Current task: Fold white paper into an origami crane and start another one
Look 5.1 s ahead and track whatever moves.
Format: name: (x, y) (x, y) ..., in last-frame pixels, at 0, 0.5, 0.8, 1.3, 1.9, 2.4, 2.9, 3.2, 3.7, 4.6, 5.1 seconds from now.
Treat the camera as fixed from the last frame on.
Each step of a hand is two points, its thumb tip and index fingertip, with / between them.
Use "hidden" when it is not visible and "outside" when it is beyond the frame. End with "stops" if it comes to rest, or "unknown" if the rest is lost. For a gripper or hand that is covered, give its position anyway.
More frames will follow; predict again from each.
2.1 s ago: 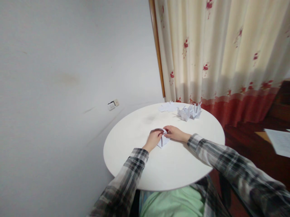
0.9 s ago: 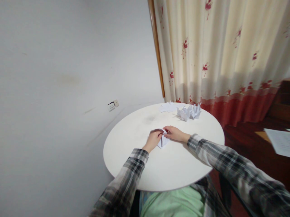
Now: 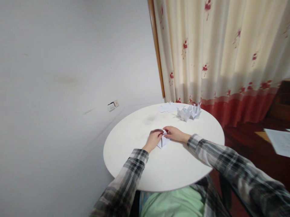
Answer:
right hand: (165, 136)/(163, 132) (165, 136)/(163, 132) (165, 136)/(163, 132) (164, 134)/(161, 127) (164, 134)/(161, 127) (164, 134)/(161, 127) (165, 135)/(160, 129) (163, 136)/(160, 130) (164, 131)/(160, 130) (164, 132)/(162, 131) (165, 129)/(163, 131)

